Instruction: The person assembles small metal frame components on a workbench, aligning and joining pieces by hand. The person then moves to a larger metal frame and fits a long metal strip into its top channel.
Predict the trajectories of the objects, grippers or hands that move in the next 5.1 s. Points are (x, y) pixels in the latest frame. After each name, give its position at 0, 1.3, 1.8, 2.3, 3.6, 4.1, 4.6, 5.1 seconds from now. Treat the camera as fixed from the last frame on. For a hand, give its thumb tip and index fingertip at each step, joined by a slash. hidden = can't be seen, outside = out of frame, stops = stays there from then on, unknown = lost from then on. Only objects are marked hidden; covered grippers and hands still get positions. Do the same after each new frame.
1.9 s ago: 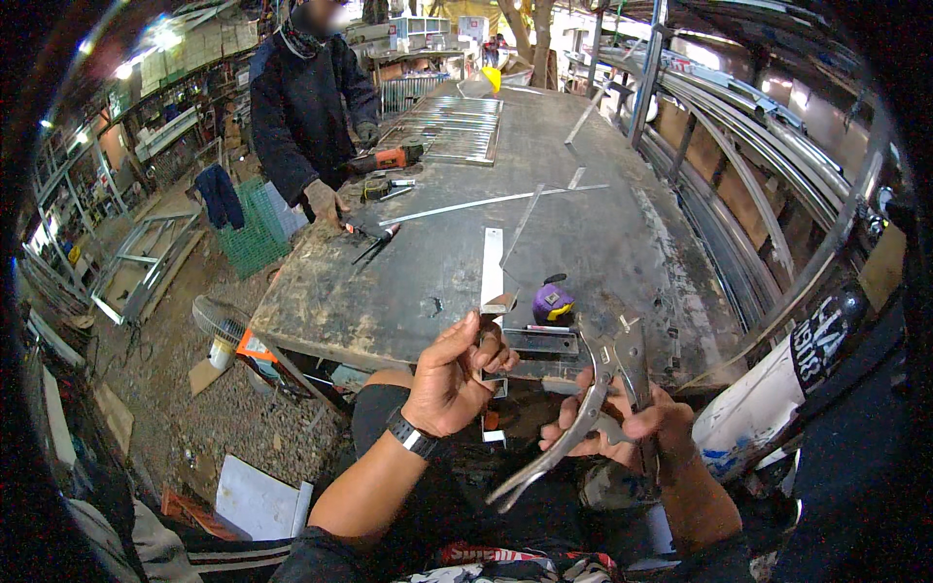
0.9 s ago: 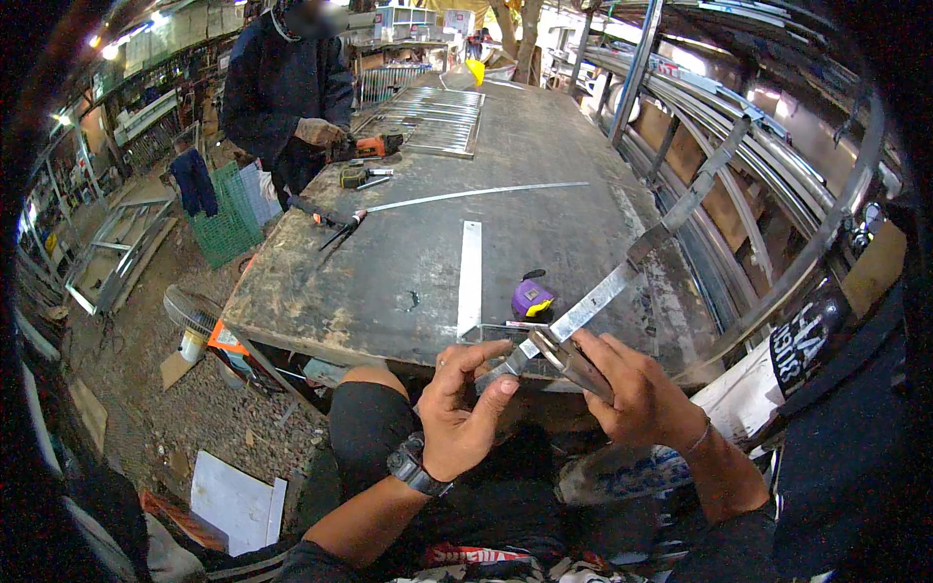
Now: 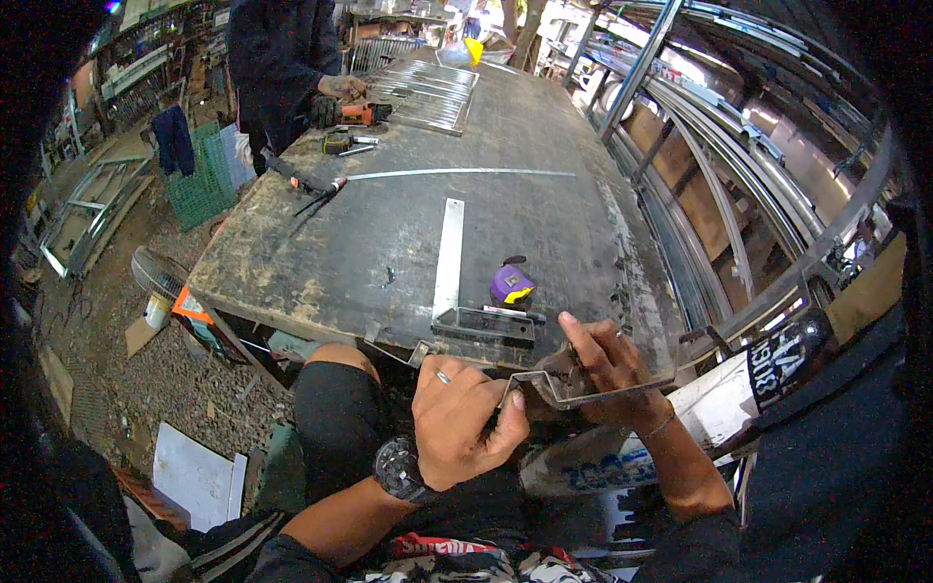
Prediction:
zigzag bent metal strip: (598, 398) (585, 370) (601, 368) (594, 266) (584, 273) (609, 357) (628, 395) (628, 403)
metal locking pliers: (571, 370) (551, 349) (562, 338) (579, 325) (568, 355) (586, 394) (596, 413) (592, 421)
left hand: (511, 394)/(507, 389) (502, 391)/(505, 357) (507, 384)/(518, 342) (481, 339)/(495, 269) (518, 322)/(522, 298) (541, 378)/(551, 325) (550, 422)/(555, 371) (549, 438)/(552, 385)
right hand: (564, 370)/(565, 317) (541, 350)/(552, 300) (549, 342)/(562, 284) (566, 334)/(578, 288) (538, 401)/(531, 371) (564, 412)/(562, 368) (567, 422)/(560, 383) (561, 431)/(556, 407)

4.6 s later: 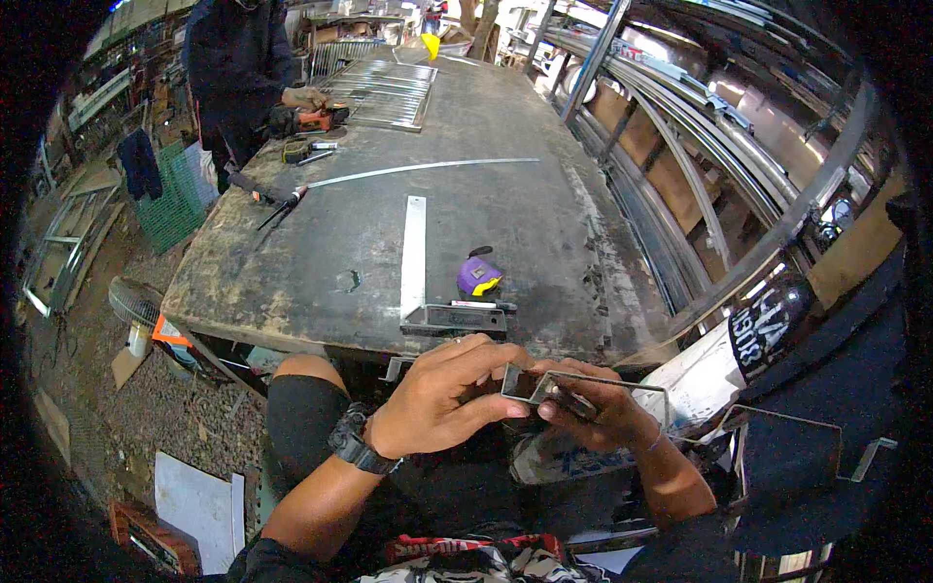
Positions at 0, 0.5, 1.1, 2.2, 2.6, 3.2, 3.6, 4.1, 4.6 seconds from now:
zigzag bent metal strip: (601, 380) (602, 389) (597, 392) (577, 310) (548, 225) (541, 256) (542, 272) (546, 295) (548, 308)
metal locking pliers: (571, 401) (569, 409) (562, 431) (577, 353) (571, 365) (553, 329) (536, 331) stops
left hand: (522, 415)/(522, 362) (523, 431)/(521, 377) (523, 455)/(532, 401) (503, 366)/(495, 311) (497, 289)/(483, 241) (474, 300)/(483, 257) (469, 300)/(478, 264) (464, 309)/(478, 278) (487, 303)/(486, 270)
right hand: (542, 412)/(531, 373) (538, 422)/(530, 398) (525, 453)/(517, 438) (555, 378)/(551, 367) (552, 412)/(540, 386) (538, 356)/(528, 341) (520, 351)/(527, 332) (521, 354)/(533, 318) (536, 352)/(547, 320)

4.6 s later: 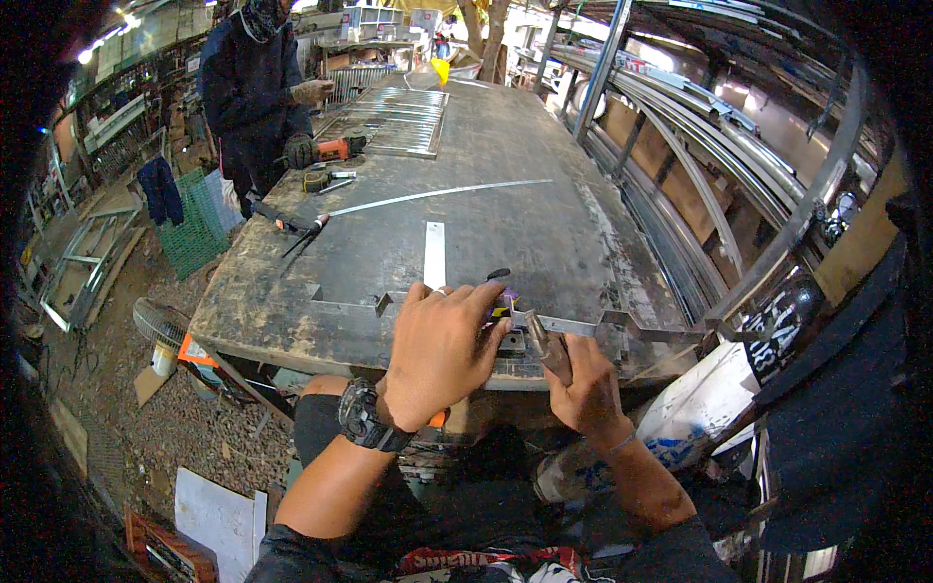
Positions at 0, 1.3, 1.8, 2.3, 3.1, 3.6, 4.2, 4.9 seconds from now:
zigzag bent metal strip: (560, 325) (562, 338) (552, 347) (549, 337) (486, 262) (490, 266) (467, 280) (480, 295)
metal locking pliers: (550, 350) (545, 363) (556, 350) (556, 345) (540, 334) stops
left hand: (502, 323)/(500, 292) (499, 327)/(502, 317) (485, 350)/(506, 299) (471, 347)/(495, 308) (432, 273)/(432, 259) (445, 281)/(440, 257) (424, 277)/(411, 271) (424, 312)/(440, 301)
right hand: (553, 368)/(561, 337) (544, 369)/(544, 325) (559, 355)/(567, 301) (557, 343)/(569, 292) (532, 340)/(553, 301) (493, 283)/(504, 275) (465, 295)/(479, 296) (502, 312)/(488, 296)

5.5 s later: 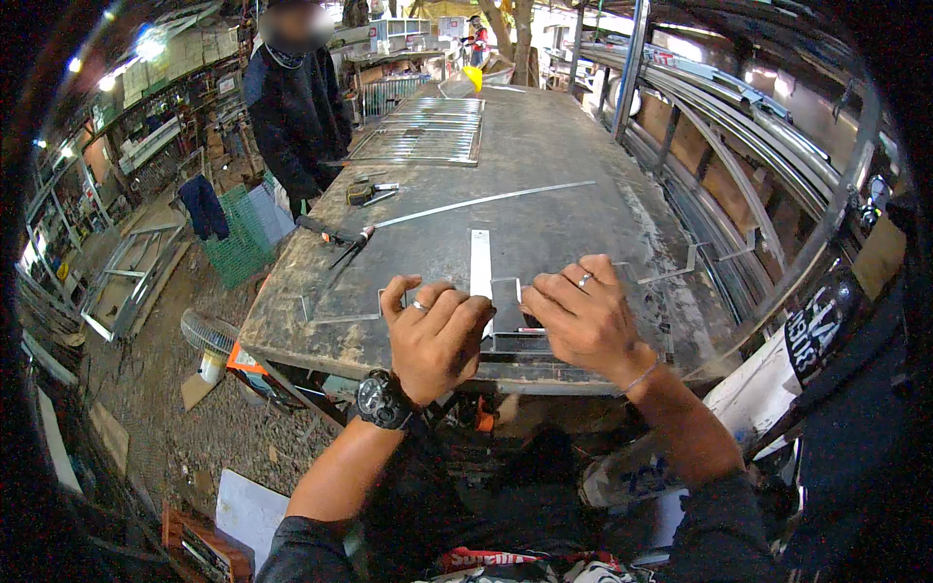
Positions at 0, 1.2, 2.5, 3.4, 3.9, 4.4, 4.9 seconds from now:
zigzag bent metal strip: (520, 296) (492, 285) (518, 274) (539, 295) (526, 308) (518, 307) (493, 307)
left hand: (476, 319)/(485, 302) (489, 330)/(491, 296) (465, 307)/(458, 294) (456, 304)/(448, 274) (506, 324)/(521, 300) (481, 301)/(482, 285) (466, 317)/(470, 297)
right hand: (540, 313)/(529, 297) (560, 298)/(551, 285) (535, 300)/(536, 293) (573, 305)/(588, 269) (539, 321)/(552, 293) (530, 317)/(536, 301) (500, 321)/(510, 317)

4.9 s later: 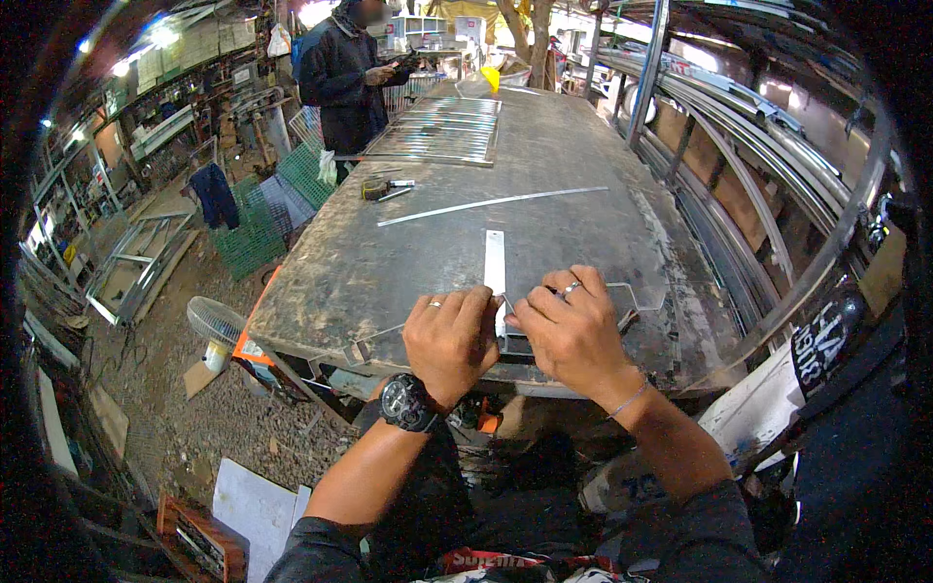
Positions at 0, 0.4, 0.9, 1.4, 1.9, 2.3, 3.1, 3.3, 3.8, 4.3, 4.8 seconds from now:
zigzag bent metal strip: (510, 308) (507, 311) (505, 282) (518, 271) (522, 274) (519, 288) (518, 294) (523, 307) (526, 321) (527, 279) (537, 286)
left hand: (482, 316)/(487, 297) (482, 319)/(490, 302) (477, 308)/(479, 265) (429, 297)/(400, 246) (476, 303)/(459, 263) (488, 319)/(467, 286) (492, 324)/(474, 294) (493, 337)/(477, 307) (500, 352)/(487, 324) (475, 320)/(457, 289) (509, 313)/(516, 273)
right hand: (516, 322)/(526, 318) (513, 324)/(520, 318) (531, 309)/(541, 298) (553, 300)/(560, 286) (555, 302)/(565, 291) (554, 312)/(566, 304) (526, 327)/(545, 275) (515, 332)/(531, 300) (527, 337)/(537, 313) (577, 328)/(601, 269) (603, 315)/(604, 302)

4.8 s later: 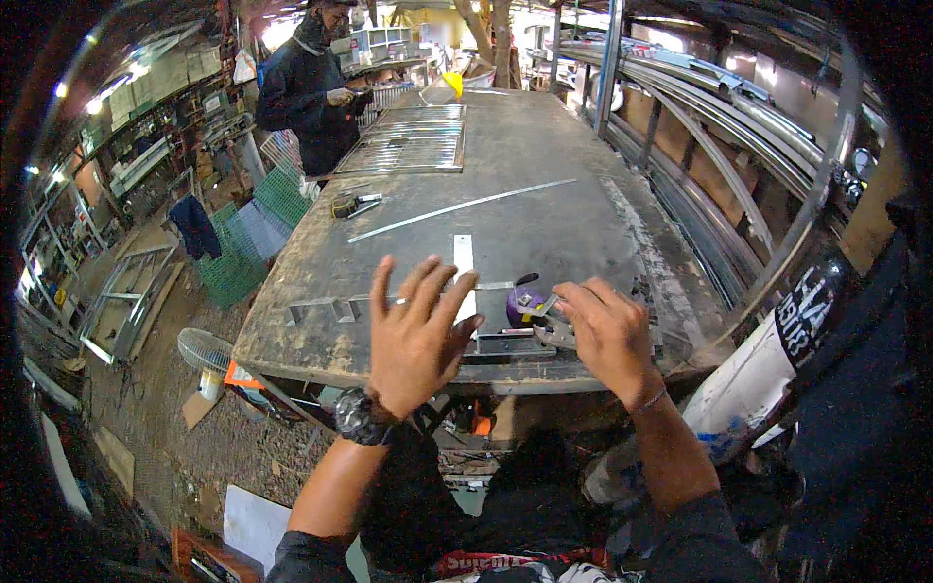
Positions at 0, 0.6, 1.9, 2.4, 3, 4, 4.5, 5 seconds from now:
zigzag bent metal strip: (493, 286) (495, 333) (494, 342) (474, 292) (484, 307) (474, 196) (496, 214) (469, 246)
left hand: (468, 315)/(468, 275) (465, 345)/(488, 317) (463, 365)/(489, 334) (454, 327)/(440, 280) (487, 338)/(486, 319) (450, 192)/(474, 206) (453, 223)/(488, 228) (445, 244)/(474, 255)
right hand: (563, 308)/(562, 295) (546, 336)/(537, 323) (544, 344)/(526, 332) (547, 312)/(541, 300) (526, 318)/(527, 308) (485, 214)/(491, 191) (495, 177)/(493, 179) (500, 249)/(480, 206)

